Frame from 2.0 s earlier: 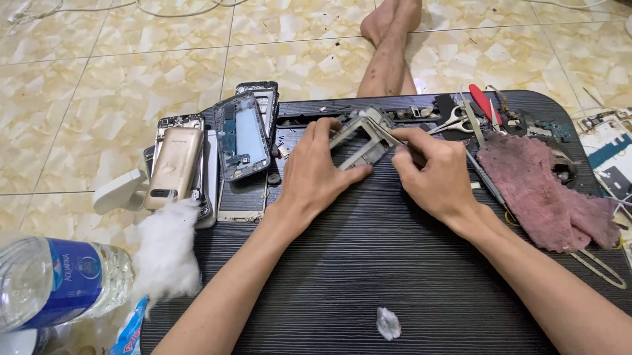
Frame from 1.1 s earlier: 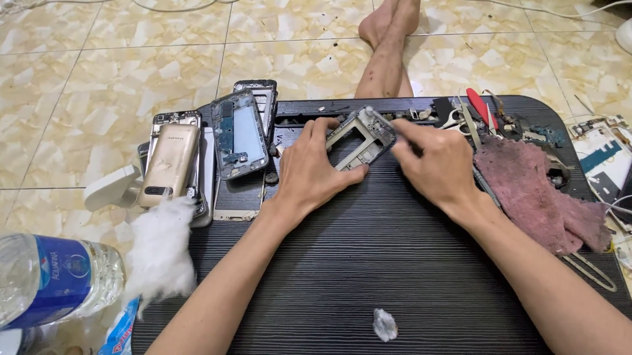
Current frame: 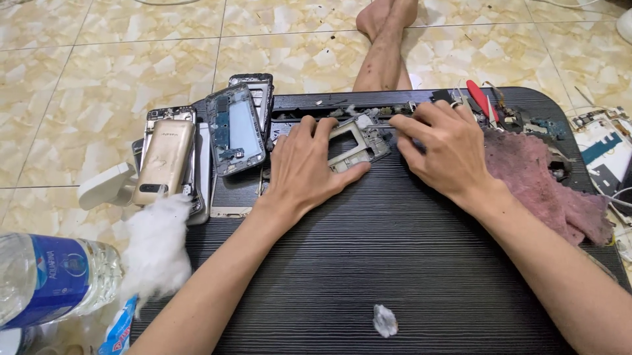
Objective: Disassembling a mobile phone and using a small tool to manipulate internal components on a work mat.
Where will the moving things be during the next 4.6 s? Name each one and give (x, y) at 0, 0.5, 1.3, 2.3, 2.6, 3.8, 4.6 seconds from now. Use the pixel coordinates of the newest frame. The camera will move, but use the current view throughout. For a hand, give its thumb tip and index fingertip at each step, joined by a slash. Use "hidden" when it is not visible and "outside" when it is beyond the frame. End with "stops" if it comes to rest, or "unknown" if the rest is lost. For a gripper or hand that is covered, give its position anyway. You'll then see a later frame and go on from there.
metal tweezers: (393, 126) (398, 125) (393, 131) (400, 123) (400, 134) (404, 142) (413, 138)
right hand: (401, 129)/(392, 124) (404, 127)/(395, 128) (400, 132)/(394, 131) (406, 128)/(399, 129) (406, 131)/(399, 134) (410, 136)/(402, 140) (424, 134)/(417, 131)

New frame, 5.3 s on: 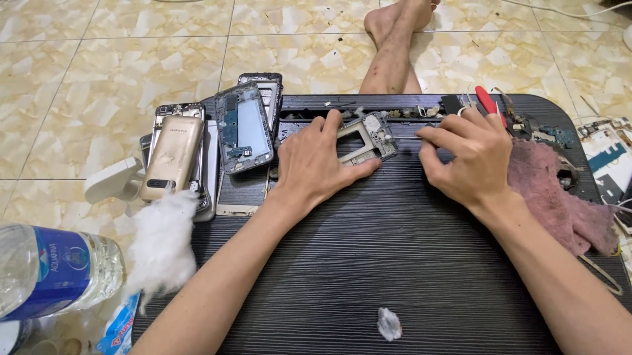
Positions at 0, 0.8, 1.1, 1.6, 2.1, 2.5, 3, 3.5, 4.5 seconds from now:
grey phone midframe: (353, 144) (352, 144) (354, 144) (354, 143) (353, 144) (354, 143) (357, 142) (367, 145) (370, 145)
metal tweezers: (419, 138) (414, 136) (413, 139) (408, 136) (408, 135) (392, 129) (389, 147) (400, 129) (403, 125)
left hand: (376, 162)/(340, 127) (377, 162)/(339, 128) (378, 163)/(340, 130) (380, 165)/(341, 129) (378, 166)/(341, 129) (379, 166)/(343, 130) (379, 167)/(343, 130) (382, 176)/(352, 121) (381, 170)/(350, 125)
right hand: (427, 136)/(420, 136) (426, 134)/(417, 134) (423, 137)/(416, 138) (419, 133)/(411, 135) (421, 131)/(409, 133) (403, 127)/(394, 127) (401, 144)/(396, 146) (410, 129)/(398, 125) (409, 131)/(397, 123)

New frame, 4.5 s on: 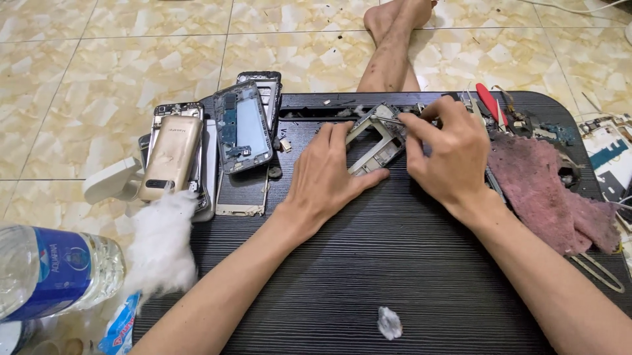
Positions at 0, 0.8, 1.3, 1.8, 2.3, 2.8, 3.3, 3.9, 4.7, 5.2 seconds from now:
grey phone midframe: (369, 144) (354, 136) (349, 122) (350, 120) (344, 111) (329, 108) (321, 121) (322, 121) (350, 132) (368, 143)
metal tweezers: (403, 124) (393, 135) (370, 155) (378, 129) (374, 151) (380, 144) (391, 143) (389, 144) (373, 148) (392, 126)
left hand: (380, 169)/(350, 125) (329, 123)/(332, 117) (320, 113)/(323, 111) (319, 115)/(324, 112) (316, 113)/(320, 110) (322, 108)/(321, 110) (327, 118)/(324, 123) (326, 119)/(323, 123) (317, 108)/(338, 103) (344, 113)/(362, 108)
right hand: (409, 130)/(396, 123) (404, 138)/(392, 132) (381, 160)/(369, 153) (395, 134)/(382, 126) (384, 153)/(374, 148) (393, 146)/(385, 144) (401, 143)/(394, 143) (400, 144)/(393, 144) (384, 152)/(373, 148) (411, 129)/(395, 121)

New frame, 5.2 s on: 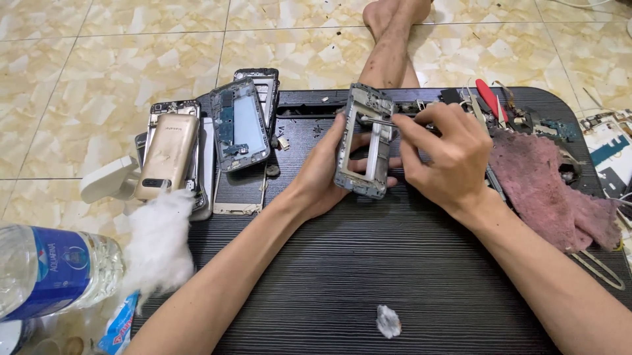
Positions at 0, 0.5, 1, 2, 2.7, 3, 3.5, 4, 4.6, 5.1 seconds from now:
grey phone midframe: (366, 141) (370, 149) (370, 148) (375, 154) (374, 155) (377, 150) (377, 144) stops
metal tweezers: (391, 123) (391, 133) (386, 140) (389, 132) (389, 134) (397, 119) (380, 140) (390, 126) (391, 136) (387, 128)
left hand: (342, 111)/(361, 106) (349, 118)/(366, 114) (351, 116)/(367, 116) (373, 160)/(372, 114) (371, 161)/(370, 117) (374, 166)/(376, 114) (366, 168)/(374, 111) (372, 175)/(379, 112) (368, 184)/(377, 112) (364, 172)/(369, 114)
right hand: (410, 126)/(393, 119) (403, 136)/(388, 127) (399, 144)/(387, 136) (403, 136)/(389, 127) (402, 137)/(387, 129) (411, 123)/(398, 118) (397, 145)/(384, 138) (406, 129)/(394, 126) (399, 140)/(389, 134) (402, 132)/(391, 127)

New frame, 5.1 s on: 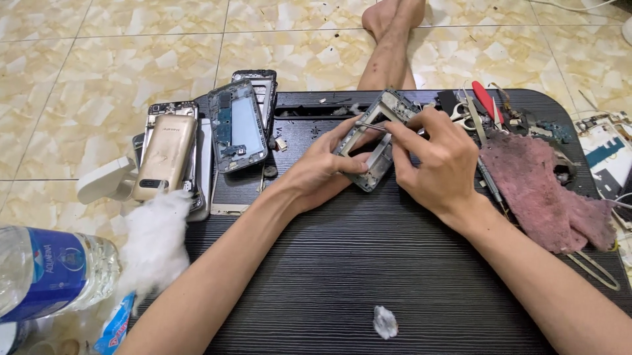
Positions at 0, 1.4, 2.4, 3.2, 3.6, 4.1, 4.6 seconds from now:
grey phone midframe: (373, 141) (376, 139) (357, 139) (343, 135) stops
left hand: (362, 173)/(367, 115) (358, 173)/(369, 112) (344, 119)/(341, 115) (320, 112)/(320, 97) (355, 144)/(330, 106) (352, 142)/(323, 105) (363, 134)/(330, 107)

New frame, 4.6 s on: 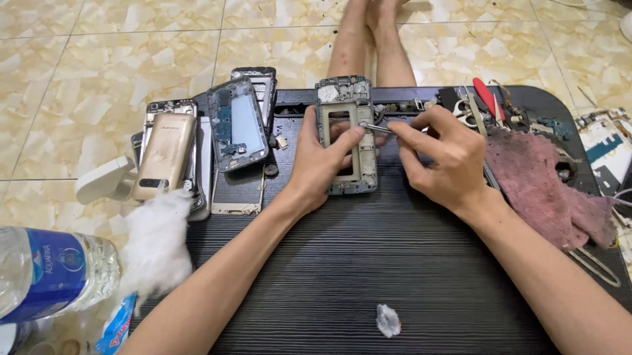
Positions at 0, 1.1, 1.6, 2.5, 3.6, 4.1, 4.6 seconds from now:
left hand: (365, 131)/(332, 103) (372, 116)/(361, 103) (333, 94)/(341, 87) (338, 98)/(353, 96) (325, 91)/(342, 90) (328, 93)/(345, 92) (369, 117)/(353, 93)
right hand: (405, 129)/(386, 127) (411, 123)/(385, 115) (418, 126)/(387, 118) (408, 126)/(379, 118) (413, 123)/(388, 119) (409, 127)/(381, 123) (406, 128)/(382, 123)

